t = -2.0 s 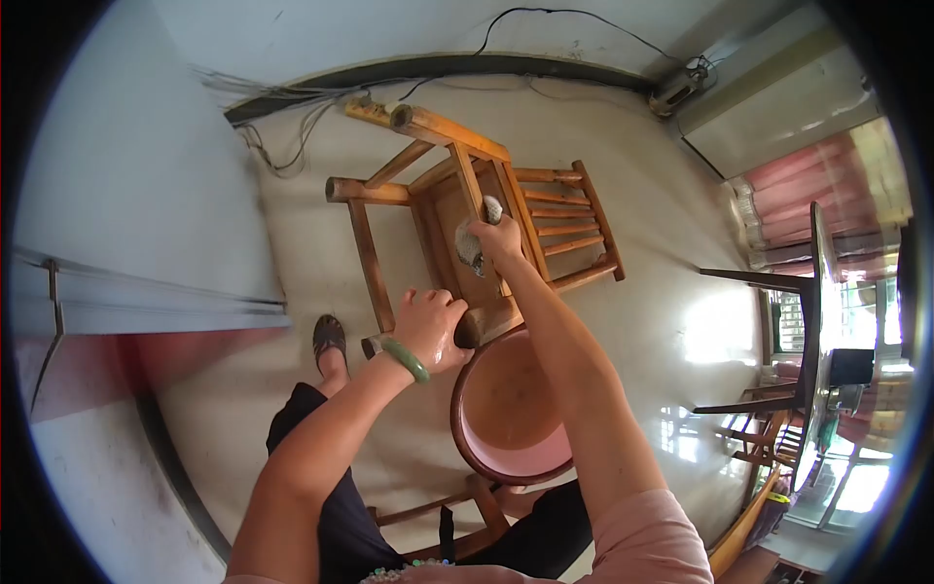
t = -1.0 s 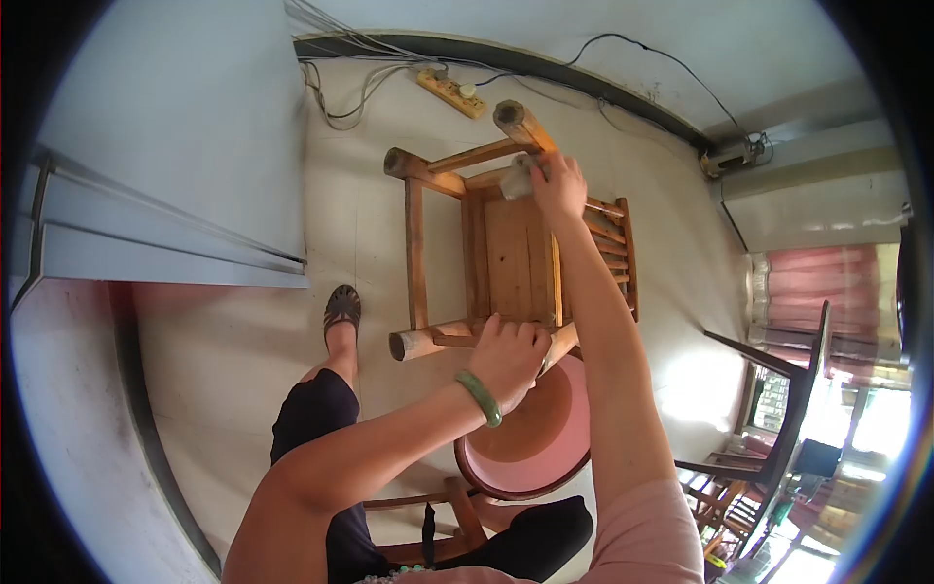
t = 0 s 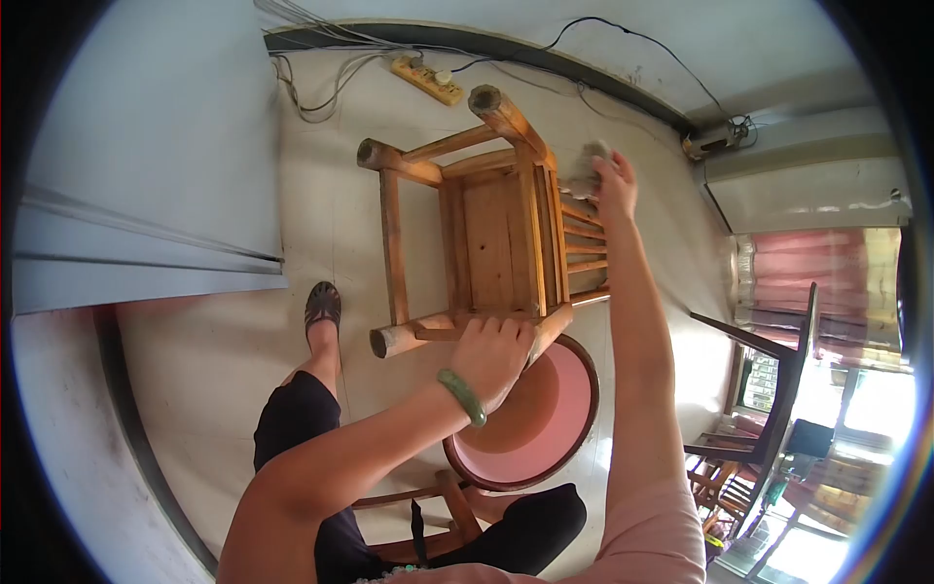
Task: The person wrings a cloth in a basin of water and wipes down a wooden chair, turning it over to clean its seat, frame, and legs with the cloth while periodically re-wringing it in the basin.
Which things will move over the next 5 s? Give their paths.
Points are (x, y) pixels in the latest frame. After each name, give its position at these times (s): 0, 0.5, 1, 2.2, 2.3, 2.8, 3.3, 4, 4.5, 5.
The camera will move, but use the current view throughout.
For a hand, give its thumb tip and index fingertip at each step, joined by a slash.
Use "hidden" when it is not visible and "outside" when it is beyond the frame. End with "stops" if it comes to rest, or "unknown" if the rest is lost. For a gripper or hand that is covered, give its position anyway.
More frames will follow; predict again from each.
grey cleaning cloth: (587, 169) (548, 191) (553, 283) (539, 340) (535, 340) (578, 257) (547, 164) (533, 180) (532, 286) (530, 208)
right hand: (595, 158)/(607, 150) (547, 193)/(555, 194) (551, 297)/(559, 294) (529, 375)/(543, 360) (521, 374)/(536, 358) (585, 270)/(594, 257) (547, 172)/(555, 169) (533, 194)/(530, 172) (556, 318)/(537, 308) (544, 236)/(535, 213)

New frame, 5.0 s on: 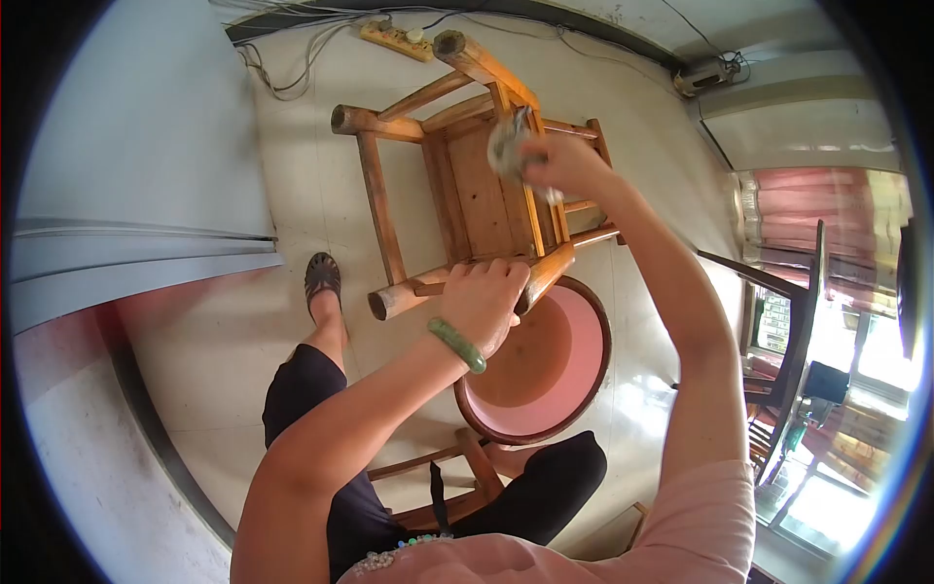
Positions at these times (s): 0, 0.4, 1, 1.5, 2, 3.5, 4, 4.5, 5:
grey cleaning cloth: (511, 147) (512, 233) (559, 163) (515, 235) (553, 69) (373, 118) (370, 148) (361, 153) (425, 322)
left hand: (516, 318)/(517, 279) (514, 317)/(515, 279) (513, 318)/(513, 279) (511, 314)/(508, 278) (508, 313)/(510, 280) (463, 337)/(462, 315) (491, 427)/(497, 411) (507, 424)/(517, 408) (473, 461)/(476, 445)
right hand: (528, 173)/(518, 151) (536, 252)/(522, 233) (585, 143)/(566, 150) (516, 248)/(524, 229) (558, 70)/(569, 63) (380, 121)/(376, 110) (357, 184)/(360, 172) (358, 179)/(358, 174) (408, 291)/(408, 290)

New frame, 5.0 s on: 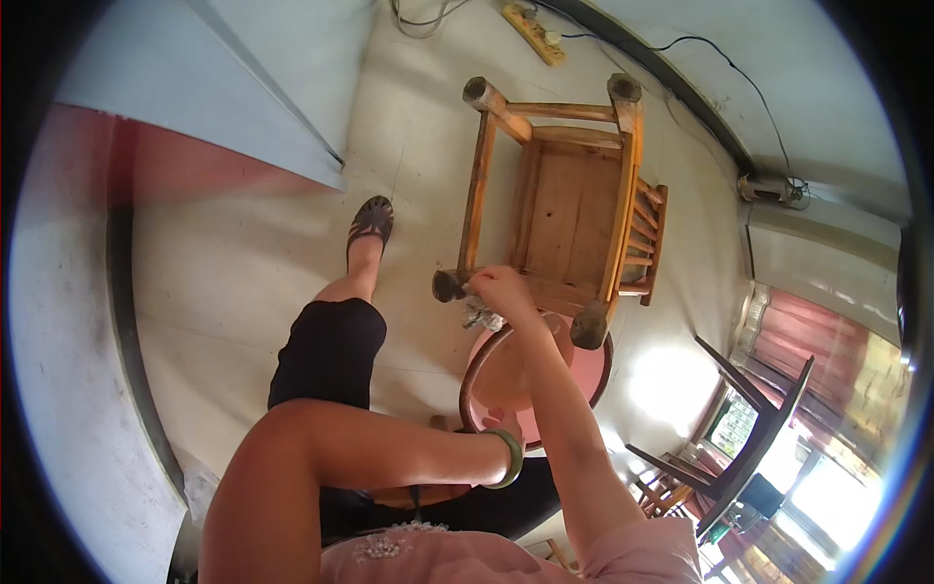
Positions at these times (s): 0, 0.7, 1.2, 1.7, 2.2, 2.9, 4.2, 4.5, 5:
grey cleaning cloth: (482, 312) (587, 341) (624, 328) (632, 322) (622, 362) (617, 322) (596, 311) (602, 308) (628, 344)
left hand: (482, 458)/(485, 442) (483, 451)/(489, 434) (581, 358)/(574, 323) (580, 348)/(580, 323) (578, 350)/(582, 321) (594, 315)/(620, 284) stops
right hand: (479, 277)/(476, 275) (587, 360)/(606, 324) (624, 313)/(631, 306) (625, 300)/(625, 298) (607, 342)/(602, 337) (589, 293)/(592, 289) (574, 285)/(565, 283) (571, 271)/(572, 274) (559, 311)/(575, 299)

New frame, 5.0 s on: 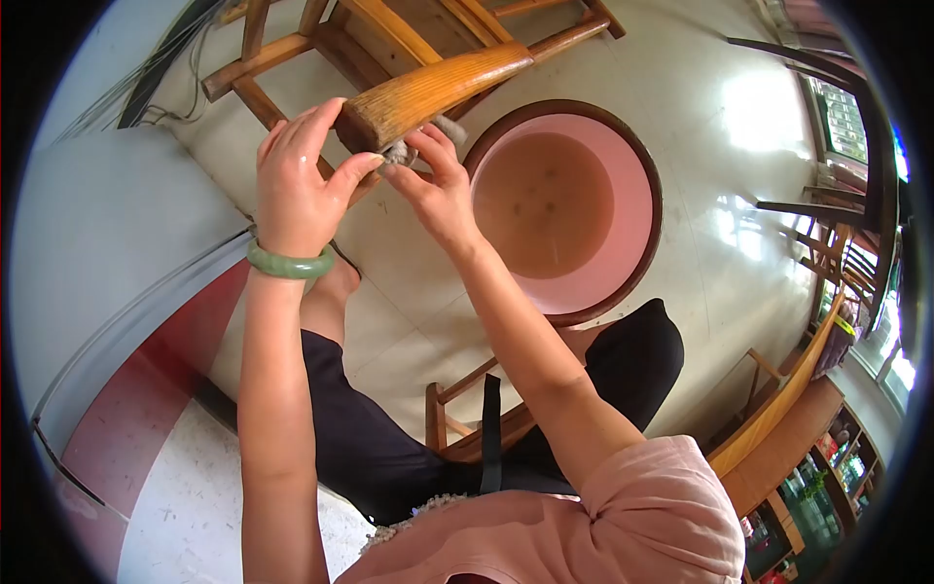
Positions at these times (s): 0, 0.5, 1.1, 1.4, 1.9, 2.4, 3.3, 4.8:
grey cleaning cloth: (419, 142) (395, 159) (370, 187) (405, 214) (602, 220) (574, 215) (555, 212) (595, 264)
left hand: (373, 157)/(339, 102) (377, 155)/(340, 102) (376, 157)/(341, 101) (374, 157)/(338, 103) (559, 207)/(565, 168) (533, 212)/(526, 226) (510, 204)/(488, 203) (549, 208)/(545, 218)
right hand: (394, 173)/(402, 140) (367, 192)/(357, 180) (339, 228)/(328, 219) (416, 210)/(409, 199) (585, 230)/(589, 222) (539, 234)/(535, 227) (566, 225)/(574, 219) (541, 259)/(542, 239)

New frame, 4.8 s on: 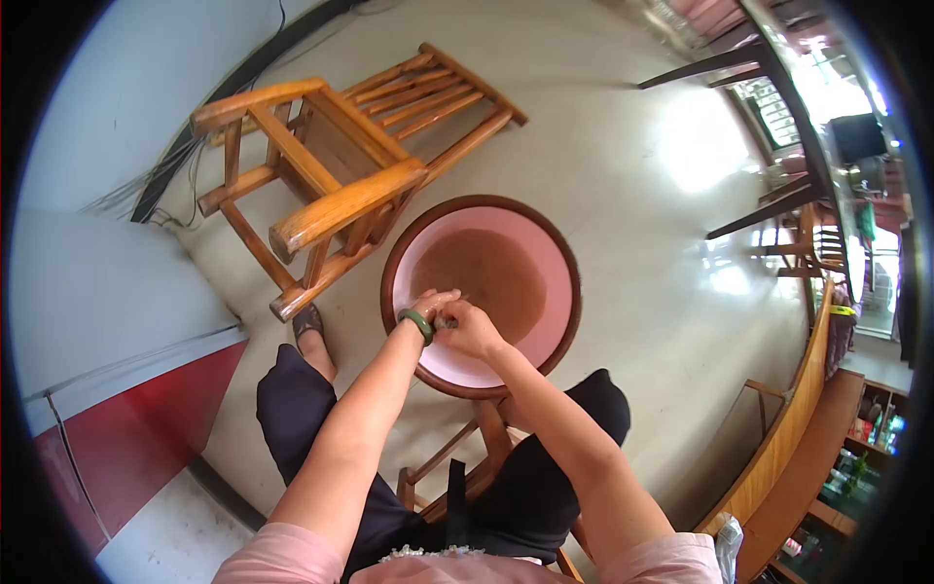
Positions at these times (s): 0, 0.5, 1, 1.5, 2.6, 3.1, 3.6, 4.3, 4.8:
grey cleaning cloth: (445, 317) (502, 350) (491, 316) (463, 344) (294, 288) (315, 204) (264, 282) (287, 236) (311, 226)
left hand: (455, 290)/(455, 299) (490, 269)/(504, 287) (503, 265)/(516, 288) (515, 339)/(505, 335) (342, 280)/(335, 262) (279, 254)/(284, 234) (242, 220)/(264, 268) (243, 222)/(266, 260) (197, 241)/(222, 260)
right hand: (441, 331)/(442, 315) (504, 281)/(498, 276) (506, 279)/(503, 274) (502, 280)/(495, 269) (416, 236)/(420, 232) (375, 173)/(385, 173) (338, 227)/(331, 227) (343, 181)/(349, 180) (358, 182)/(364, 186)

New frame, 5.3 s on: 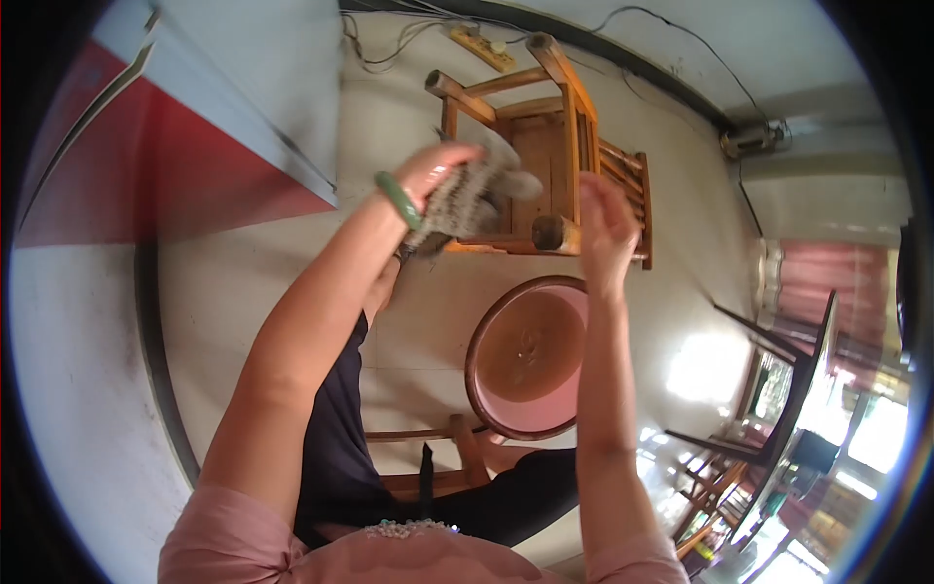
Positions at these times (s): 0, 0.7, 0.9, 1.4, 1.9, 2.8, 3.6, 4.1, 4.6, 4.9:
grey cleaning cloth: (470, 193) (475, 227) (487, 214) (519, 148) (544, 212) (545, 217) (512, 224) (487, 234) (542, 210) (568, 212)
left hand: (482, 147)/(492, 164) (458, 222)/(460, 226) (488, 182)/(486, 184) (508, 175)/(510, 174) (549, 212)/(555, 215) (529, 239)/(535, 238) (506, 249)/(510, 241) (488, 248)/(477, 244) (542, 208)/(561, 211) (561, 222)/(568, 217)
right hand: (586, 196)/(582, 181) (595, 230)/(590, 232) (598, 231)/(593, 235) (596, 235)/(589, 240) (598, 233)/(591, 236) (600, 240)/(589, 242) stops

